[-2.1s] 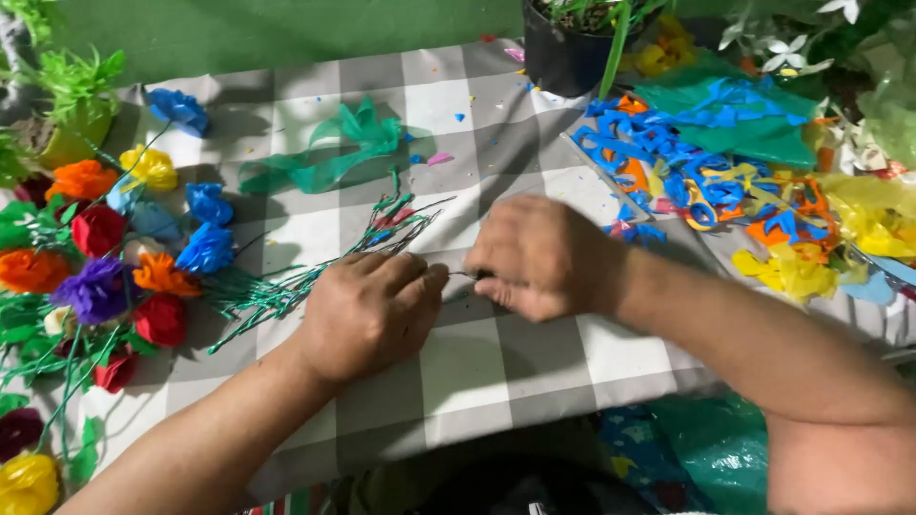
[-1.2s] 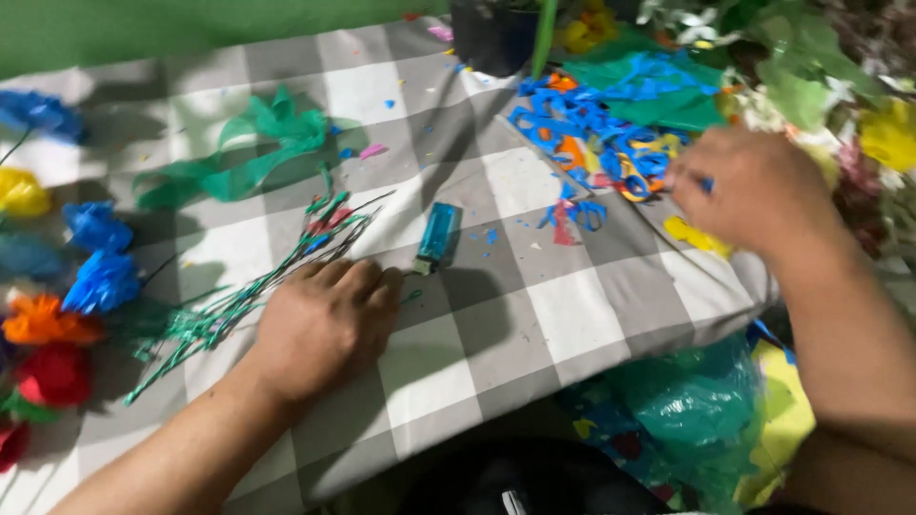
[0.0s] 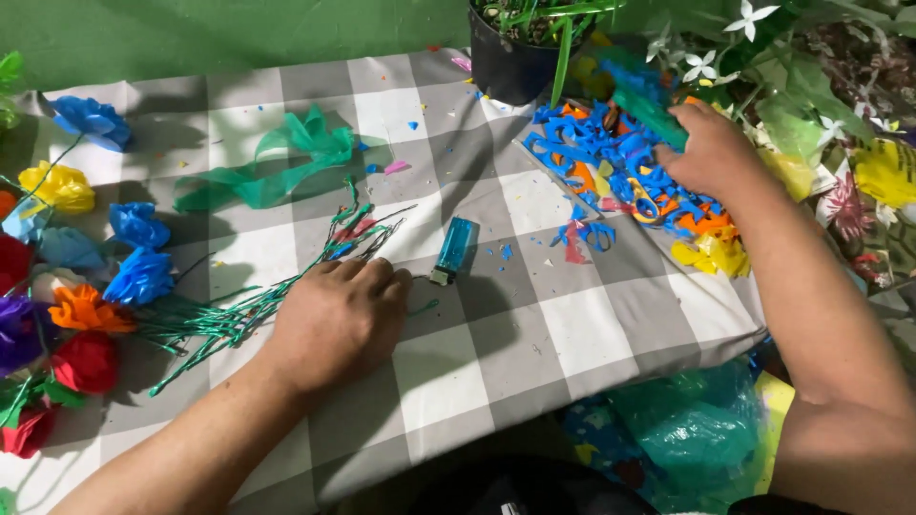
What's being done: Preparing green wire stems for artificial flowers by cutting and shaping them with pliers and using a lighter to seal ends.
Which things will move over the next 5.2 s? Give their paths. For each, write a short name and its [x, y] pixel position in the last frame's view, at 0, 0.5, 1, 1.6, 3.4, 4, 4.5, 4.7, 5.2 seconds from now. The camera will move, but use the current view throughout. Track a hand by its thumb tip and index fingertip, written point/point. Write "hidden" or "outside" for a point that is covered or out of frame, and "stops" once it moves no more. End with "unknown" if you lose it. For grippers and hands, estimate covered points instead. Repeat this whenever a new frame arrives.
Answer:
orange-handled pliers: hidden hidden hidden hidden [643, 50] [609, 93] [577, 94] [566, 111] [532, 161]
green-wrapped wire stem: [415, 276] [399, 264] [379, 249] [382, 239] [369, 209] [392, 215] [363, 197] [363, 196] [356, 206]
folded green plastic sheet: [644, 103] [683, 125] stops
left hand: [388, 289]/[395, 291] [380, 263]/[368, 272] [365, 258]/[367, 256] [369, 251]/[370, 246] [352, 234]/[356, 220] [368, 242]/[381, 214] [364, 229]/[353, 208] [367, 233]/[352, 204] [358, 228]/[344, 209]
right hand: [658, 150]/[673, 104] [657, 106]/[692, 87] [621, 152]/[630, 97] [654, 102]/[649, 103] [664, 59]/[658, 53] [608, 97]/[608, 82] [565, 156]/[553, 115] [550, 161]/[563, 128] [529, 170]/[571, 142]

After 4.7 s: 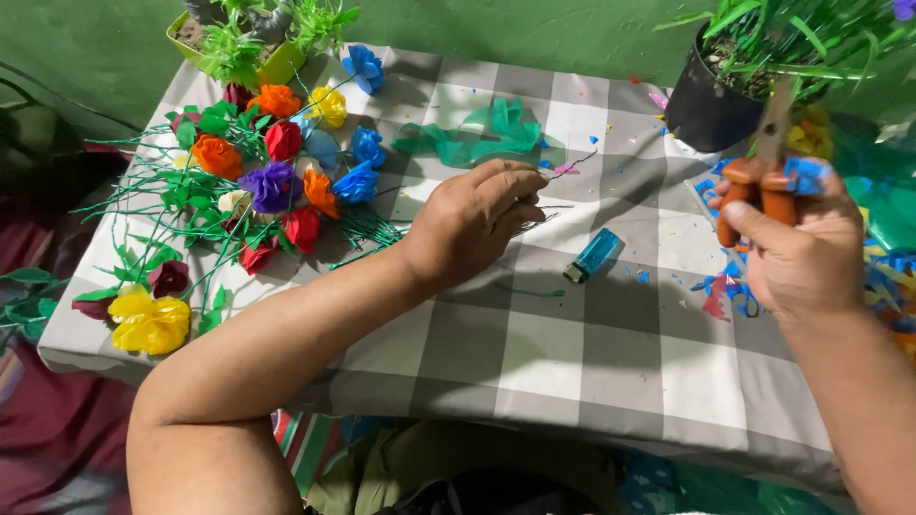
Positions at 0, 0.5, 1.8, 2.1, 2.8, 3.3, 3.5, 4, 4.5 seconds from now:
orange-handled pliers: [766, 164] [710, 201] [710, 183] [732, 177] [659, 231] [630, 243] [621, 244] [683, 263] [623, 244]
green-wrapped wire stem: [551, 177] [543, 184] [563, 239] [561, 238] [570, 211] [576, 243] [570, 232] [564, 227] [559, 218]
curly blue plastic scrap: hidden hidden hidden hidden [664, 315] [648, 340] [639, 342] [620, 347] [603, 352]
left hand: [540, 209]/[541, 180] [534, 203]/[535, 181] [545, 241]/[550, 240] [544, 239]/[543, 240] [548, 220]/[554, 219] [569, 249]/[570, 251] [560, 240]/[563, 239] [556, 231]/[562, 236] [551, 223]/[555, 227]
right hand: [727, 207]/[755, 179] [702, 208]/[761, 193] [745, 215]/[729, 191] [759, 191]/[763, 189] [646, 259]/[633, 236] [618, 286]/[598, 253] [609, 288]/[590, 266] [640, 269]/[655, 264] [633, 287]/[639, 266]

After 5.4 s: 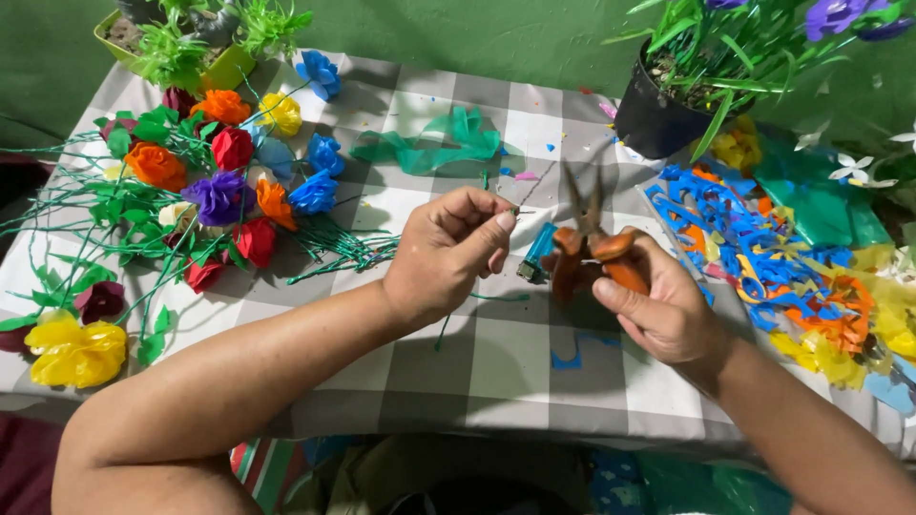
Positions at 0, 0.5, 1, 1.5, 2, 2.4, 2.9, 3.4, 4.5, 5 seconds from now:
orange-handled pliers: [590, 239] [578, 246] [557, 262] [558, 265] [565, 270] [560, 272] [566, 305] [570, 292] [564, 271] [568, 295]
green-wrapped wire stem: [515, 210] [502, 205] [530, 247] [531, 251] [536, 260] [523, 277] [541, 284] [547, 282] [544, 278] [533, 282]
left hand: [509, 219]/[510, 224] [499, 211]/[502, 215] [522, 250]/[526, 250] [526, 257]/[529, 258] [528, 263]/[530, 260] [527, 276]/[527, 281] [547, 269]/[546, 288] [548, 271]/[554, 278] [529, 284]/[532, 282] [541, 260]/[545, 267]
right hand: [603, 289]/[600, 259] [584, 297]/[584, 272] [561, 307]/[561, 268] [558, 299]/[562, 281] [558, 313]/[550, 255] [563, 280]/[569, 275] [573, 346]/[560, 334] [579, 319]/[578, 295] [573, 277]/[581, 278] [573, 309]/[586, 303]

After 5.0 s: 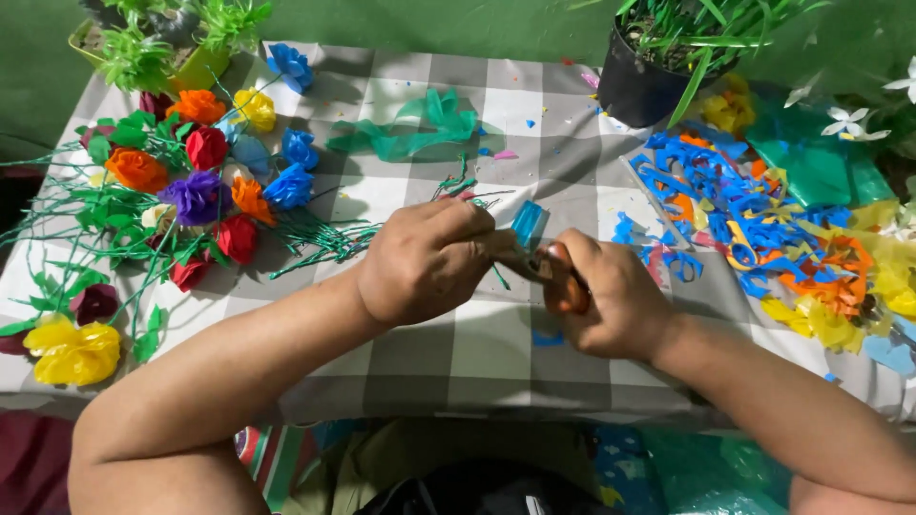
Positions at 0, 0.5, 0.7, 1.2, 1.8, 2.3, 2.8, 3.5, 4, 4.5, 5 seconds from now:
orange-handled pliers: [547, 272] [550, 249] [552, 258] [554, 256] [541, 250] [557, 265] [550, 257] [553, 239] [545, 241] [658, 170] [672, 190]
green-wrapped wire stem: [499, 260] [517, 248] [523, 251] [524, 249] [523, 261] [522, 250] [503, 234] hidden hidden [506, 238] hidden
left hand: [505, 238]/[511, 244] [515, 254]/[518, 263] [515, 246]/[516, 260] [516, 242]/[516, 243] [525, 268]/[509, 278] [518, 243]/[510, 247] [497, 228]/[495, 231] [531, 268]/[532, 274] [529, 276]/[530, 285] [500, 236]/[468, 258] [500, 246]/[472, 260]
right hand: [552, 286]/[565, 279] [547, 277]/[559, 274] [555, 280]/[567, 280] [564, 277]/[572, 281] [553, 279]/[550, 274] [562, 297]/[563, 290] [554, 282]/[568, 271] [555, 259]/[563, 248] [543, 266]/[547, 254] [656, 201]/[692, 158] [650, 204]/[704, 175]

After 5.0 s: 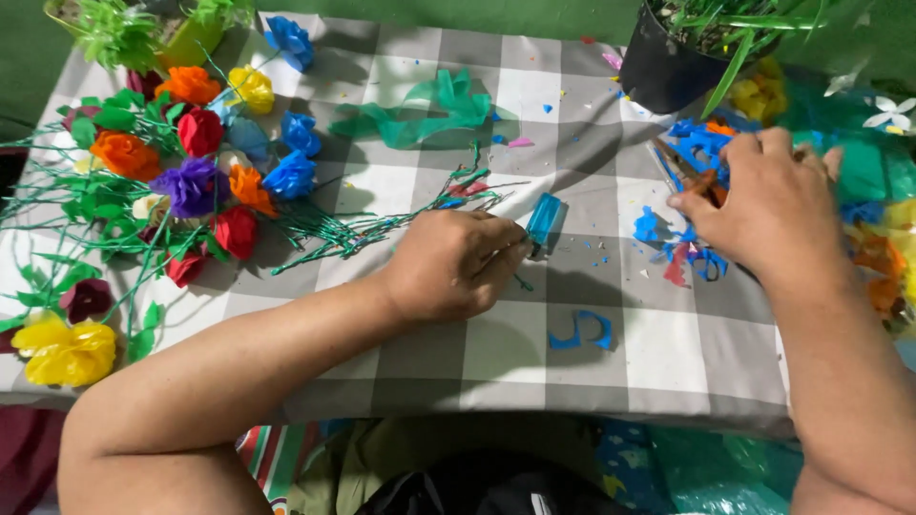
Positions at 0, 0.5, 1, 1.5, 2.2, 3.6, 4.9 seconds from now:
orange-handled pliers: [698, 185] [712, 166] [688, 170] [726, 143] [770, 148] [583, 268] [578, 256]
green-wrapped wire stem: hidden hidden hidden hidden [508, 232] [533, 236] hidden
left hand: [519, 248]/[490, 263] [484, 250]/[483, 252] [486, 242]/[478, 248] [505, 230]/[494, 218] [506, 244]/[477, 264] [527, 246]/[523, 259] [480, 246]/[485, 235]
right hand: [674, 199]/[734, 170] [744, 174]/[743, 175] [644, 200]/[709, 203] [749, 155]/[769, 196] [719, 214]/[727, 216] [566, 310]/[557, 269] [572, 296]/[597, 252]

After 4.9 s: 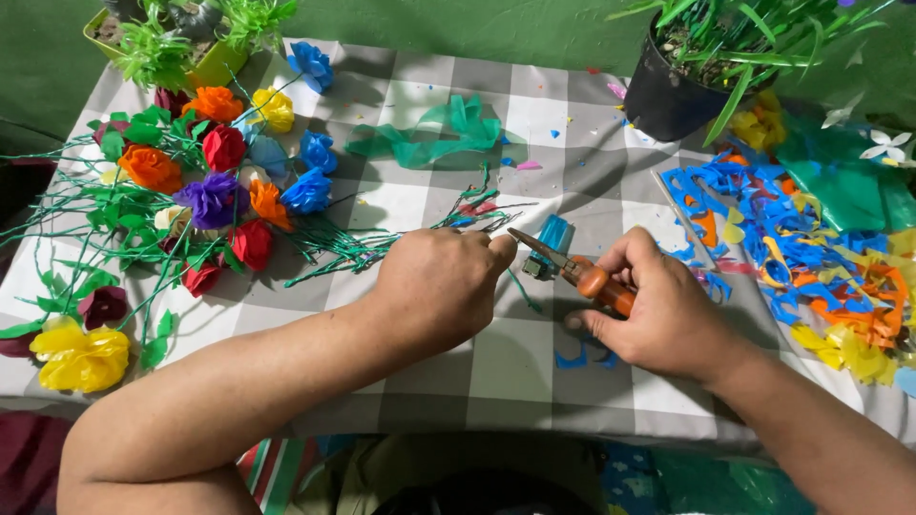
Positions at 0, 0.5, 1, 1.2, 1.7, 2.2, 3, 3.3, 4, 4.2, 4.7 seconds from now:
orange-handled pliers: [582, 276] [565, 271] [558, 276] [558, 278] [554, 280] [555, 280] [550, 280] [554, 283] [559, 279] [561, 273] [590, 280]
left hand: [488, 264]/[492, 253] [476, 266]/[474, 257] [483, 281]/[479, 273] [485, 284]/[480, 274] [486, 291]/[481, 282] [480, 293]/[483, 284] [490, 286]/[480, 291] [496, 285]/[486, 291] [502, 286]/[493, 295] [505, 281]/[497, 284] [520, 256]/[516, 272]
right hand: [576, 315]/[601, 273] [562, 300]/[562, 275] [565, 300]/[552, 259] [560, 303]/[553, 258] [558, 304]/[554, 275] [563, 305]/[551, 286] [568, 313]/[551, 271] [575, 317]/[561, 287] [594, 310]/[558, 274] [592, 298]/[570, 252] [603, 316]/[577, 317]

